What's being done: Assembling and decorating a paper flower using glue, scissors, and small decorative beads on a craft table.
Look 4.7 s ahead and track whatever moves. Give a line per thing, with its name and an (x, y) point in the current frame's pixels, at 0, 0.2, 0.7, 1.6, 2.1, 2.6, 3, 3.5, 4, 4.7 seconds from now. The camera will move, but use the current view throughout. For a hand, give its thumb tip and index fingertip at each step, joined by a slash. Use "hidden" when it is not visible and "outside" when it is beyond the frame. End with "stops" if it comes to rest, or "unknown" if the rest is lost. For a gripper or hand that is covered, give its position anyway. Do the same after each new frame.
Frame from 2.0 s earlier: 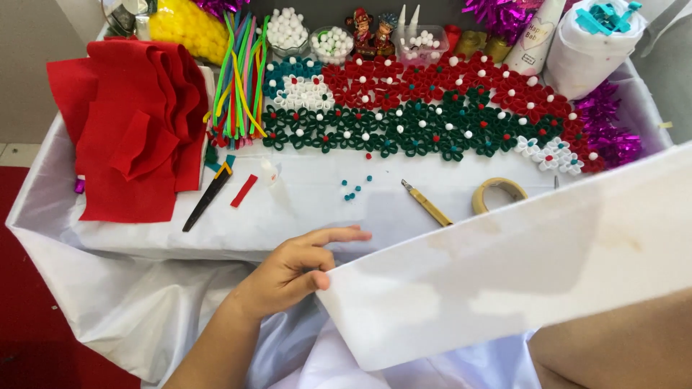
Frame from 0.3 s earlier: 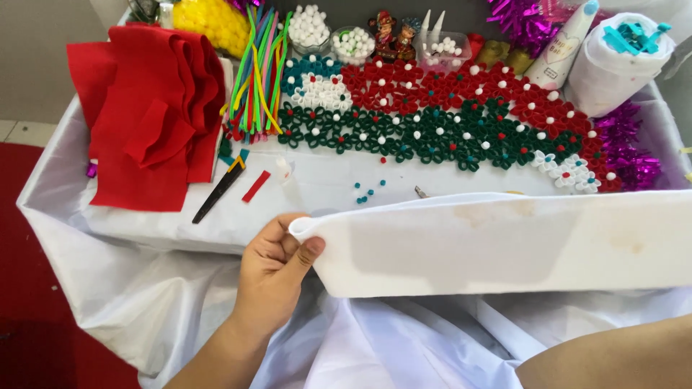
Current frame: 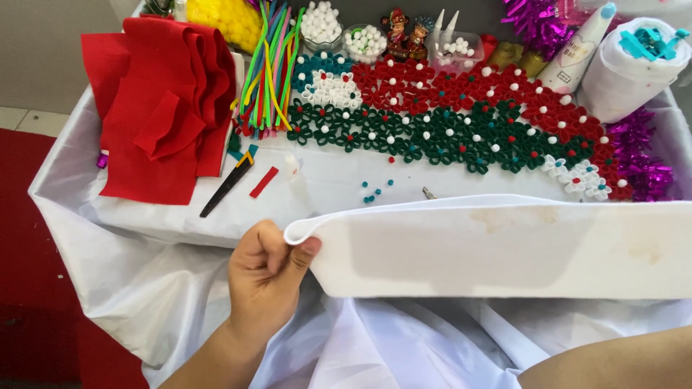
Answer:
white felt strip: (530, 251) (524, 240) (426, 218) (408, 247) (408, 243) (403, 255) (406, 257) (386, 262) (396, 262) (389, 258)
left hand: (309, 242)/(270, 269) (293, 238)/(294, 252) (182, 205)/(161, 197) (141, 194)/(118, 192) (121, 215)/(134, 190) (148, 228)/(130, 194) (125, 234)/(112, 213) (96, 209)/(93, 197) (80, 206)/(81, 195) (90, 191)/(73, 180)

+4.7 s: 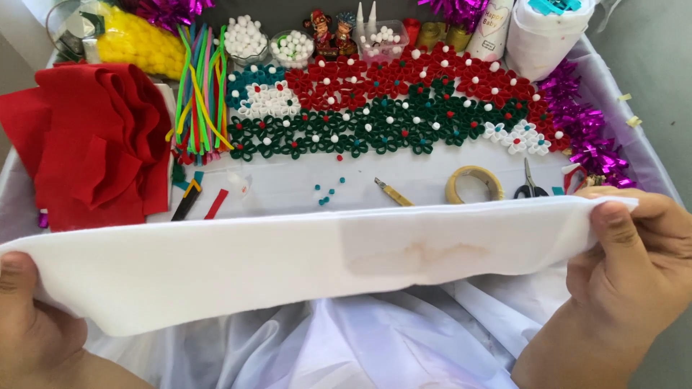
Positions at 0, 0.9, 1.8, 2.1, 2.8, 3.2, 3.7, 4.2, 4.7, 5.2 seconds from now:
white felt strip: (324, 255) (343, 247) (328, 262) (293, 273) (288, 271) (288, 273) (282, 272) (282, 271) (270, 267) (247, 261)
roll of yellowish tape: (474, 188) (474, 188) (474, 188) (475, 171) (484, 162) stops
yellow utility knife: (397, 197) (397, 197) (397, 197) (397, 197) (403, 202) (446, 198) stops
bunch of small teal beads: (327, 192) (327, 192) (327, 192) (327, 192) (327, 192) (327, 192) (321, 185) (313, 158) stops
left hand: (11, 254)/outside (16, 264)/(28, 255) (186, 244)/(184, 251) (189, 240)/(188, 248) (190, 236)/(188, 243) (190, 239)/(190, 241) (186, 243)/(188, 245) (188, 241)/(190, 242) (191, 243)/(193, 244) (176, 245)/(178, 243)

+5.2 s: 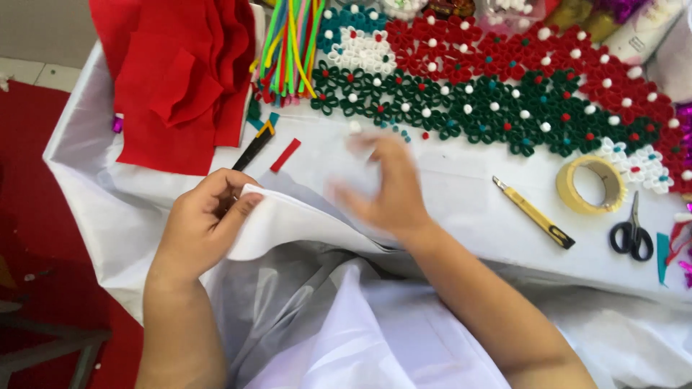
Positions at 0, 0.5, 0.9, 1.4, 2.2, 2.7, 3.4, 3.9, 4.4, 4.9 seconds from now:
white felt strip: (319, 227) (346, 250) (330, 261) (317, 256) (313, 253) (306, 254) (300, 278) (298, 273) (370, 225) (404, 218)
small white glue bottle: (356, 138) (356, 138) (354, 167) (362, 116) stops
left hand: (255, 192)/(256, 190) (244, 198)/(247, 204) (233, 229)/(236, 237) (239, 233)/(243, 240) (249, 222)/(251, 230) (233, 233)/(237, 238) (211, 263)/(220, 264) (152, 242)/(154, 238) (208, 169)/(204, 175) (274, 160)/(269, 169)
right hand: (331, 186)/(356, 149) (438, 256)/(423, 247) (376, 155)/(343, 156) (363, 129)/(368, 115) (363, 129)/(369, 113) (378, 169)/(396, 142) (390, 256)/(390, 230) (408, 276)/(408, 261) (513, 246)/(518, 216) (536, 226)/(558, 208)

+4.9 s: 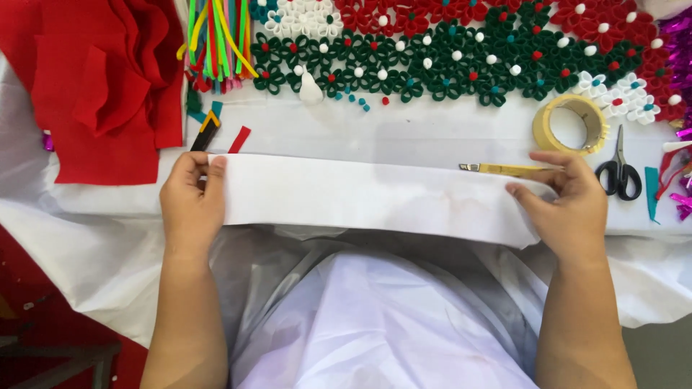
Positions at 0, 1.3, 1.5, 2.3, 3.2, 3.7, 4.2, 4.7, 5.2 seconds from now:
white felt strip: (373, 197) (401, 188) (386, 190) (383, 190) (376, 187) stops
yellow utility knife: (508, 170) hidden hidden (511, 131) stops
black and yellow cutter: (204, 134) (204, 134) (204, 134) (204, 134) (204, 134) (201, 119) (197, 154) stops
small red felt strip: (239, 140) (239, 140) (239, 140) (239, 140) (239, 140) (236, 135) (219, 121) stops
left hand: (218, 159)/(217, 169) (193, 163)/(194, 169) (196, 161)/(194, 167) (210, 158)/(207, 161) (275, 196)/(285, 162) (231, 137)/(224, 117) (292, 187)/(289, 147) (286, 195)/(287, 154) (308, 202)/(303, 158)
right hand: (511, 183)/(532, 161) (596, 186)/(604, 190) (560, 176)/(567, 181) (537, 174)/(546, 179) (461, 201)/(450, 168) (461, 204)/(451, 167) (458, 207)/(451, 166) (527, 209)/(523, 173) (527, 214)/(528, 250)

